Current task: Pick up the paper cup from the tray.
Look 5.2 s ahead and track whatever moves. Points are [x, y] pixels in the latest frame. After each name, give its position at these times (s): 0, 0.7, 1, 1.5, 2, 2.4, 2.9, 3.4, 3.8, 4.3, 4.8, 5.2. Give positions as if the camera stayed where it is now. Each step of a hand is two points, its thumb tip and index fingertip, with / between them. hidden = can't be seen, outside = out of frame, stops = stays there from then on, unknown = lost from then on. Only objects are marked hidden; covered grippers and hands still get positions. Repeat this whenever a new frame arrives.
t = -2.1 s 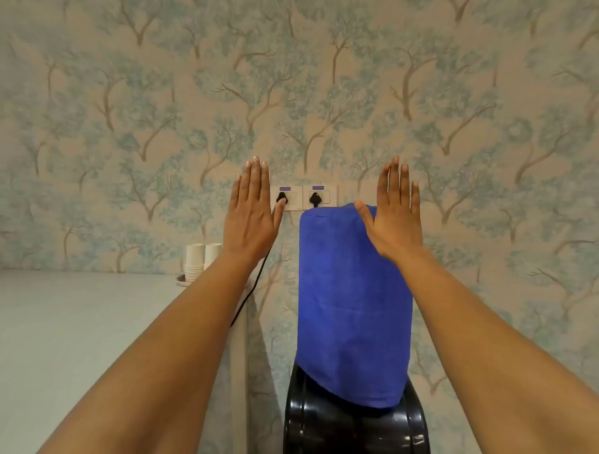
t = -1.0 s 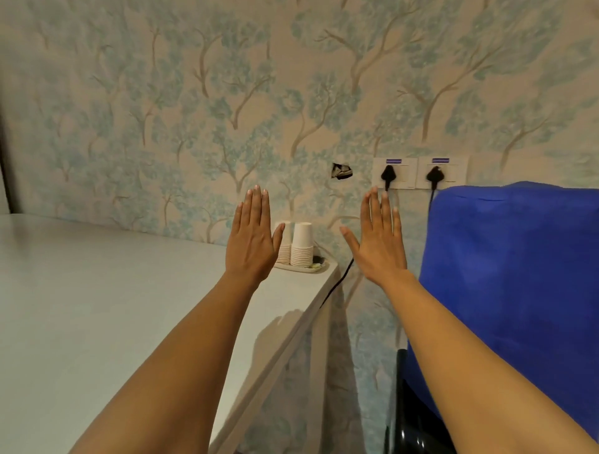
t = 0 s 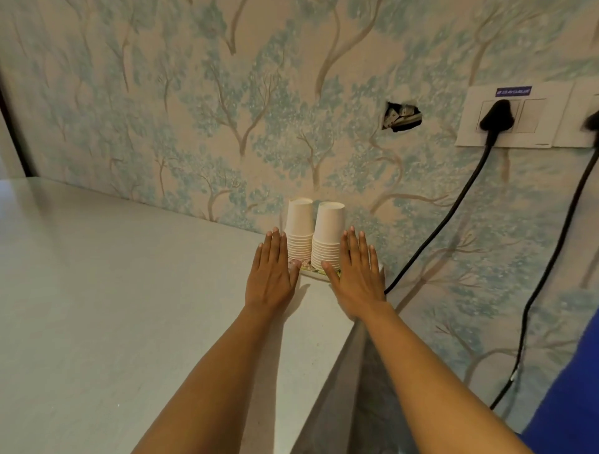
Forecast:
white paper cup: [328, 223] [328, 223] [328, 223] [328, 221] [329, 223] [328, 218] [331, 207] [325, 221] stops
left hand: [297, 259]/[282, 230] [301, 269]/[296, 256] [300, 266]/[297, 257] [328, 244]/[306, 229] [339, 249]/[317, 226] [338, 250]/[319, 227] [342, 249]/[318, 225] [336, 243]/[320, 225] [333, 244]/[319, 229] [332, 246]/[321, 233] [327, 245]/[322, 234] [323, 249]/[319, 235]
right hand: [326, 261]/[348, 230] [327, 271]/[342, 259] [330, 264]/[341, 263] [317, 210]/[345, 193] [319, 213]/[340, 196] [320, 206]/[339, 189] [325, 195]/[343, 177] [315, 211]/[330, 191] [314, 213]/[328, 190] [313, 216]/[323, 186] [311, 236]/[307, 213] [311, 230]/[309, 218]

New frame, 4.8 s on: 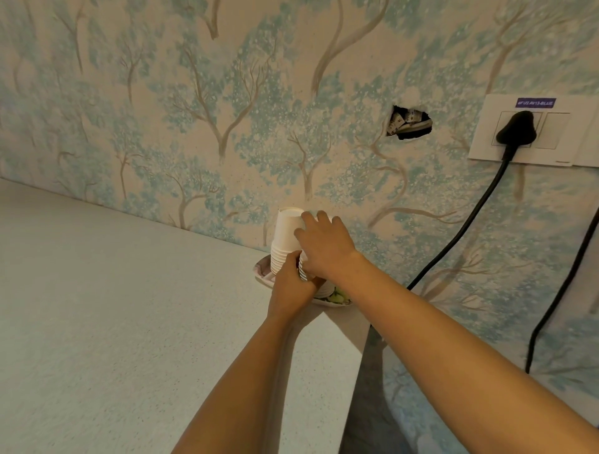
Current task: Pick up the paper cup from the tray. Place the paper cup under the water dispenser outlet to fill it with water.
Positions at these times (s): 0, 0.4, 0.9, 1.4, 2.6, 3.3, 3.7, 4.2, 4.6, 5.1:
white paper cup: [319, 240] [319, 239] [325, 191] [351, 190] [388, 303] hidden hidden hidden hidden outside
left hand: [324, 266]/[317, 252] [319, 270]/[313, 252] [328, 269]/[309, 253] [328, 265]/[311, 246] [416, 308]/[375, 269] unknown
right hand: [304, 254]/[299, 227] [304, 247]/[301, 232] [307, 212]/[307, 192] [348, 169]/[355, 168] [431, 288]/[402, 268] unknown

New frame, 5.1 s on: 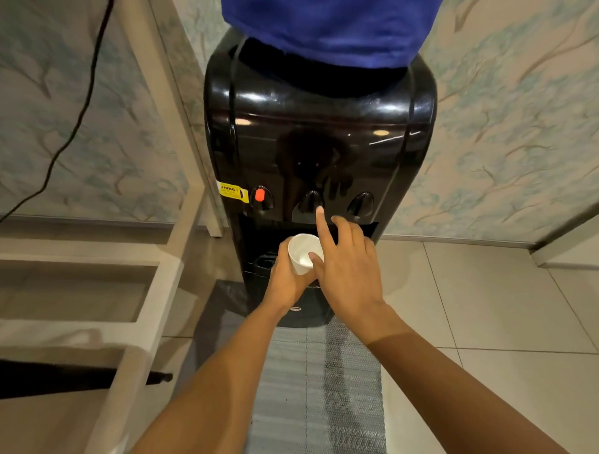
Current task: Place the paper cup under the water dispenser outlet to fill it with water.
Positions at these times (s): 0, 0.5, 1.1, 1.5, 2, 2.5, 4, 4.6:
white paper cup: [305, 255] [300, 237] [306, 237] [307, 237] [307, 238] stops
left hand: [322, 268]/[300, 237] [317, 245]/[295, 227] [328, 240]/[303, 227] [331, 239]/[302, 223] [331, 242]/[305, 227] [332, 243]/[305, 227] [334, 245]/[307, 226] [333, 249]/[307, 227]
right hand: [313, 252]/[323, 206] [316, 246]/[319, 202] [331, 235]/[320, 190] [332, 235]/[320, 188] [331, 237]/[321, 188] [332, 237]/[319, 188] [335, 239]/[320, 189] [341, 250]/[321, 201]

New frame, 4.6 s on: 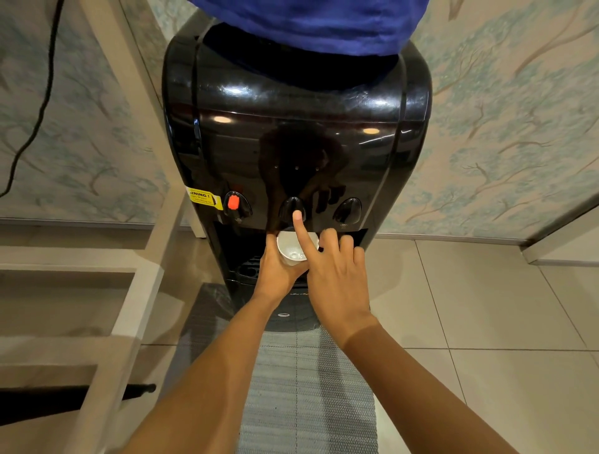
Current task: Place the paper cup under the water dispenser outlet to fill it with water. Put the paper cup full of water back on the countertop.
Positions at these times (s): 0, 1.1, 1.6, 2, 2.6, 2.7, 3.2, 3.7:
white paper cup: [295, 248] [241, 268] [108, 164] outside hidden hidden hidden hidden
left hand: [318, 258]/[290, 234] [265, 287]/[232, 245] [134, 175]/[99, 130] outside unknown
right hand: [326, 262]/[303, 208] [242, 300]/[252, 248] [95, 201]/[129, 126] outside unknown

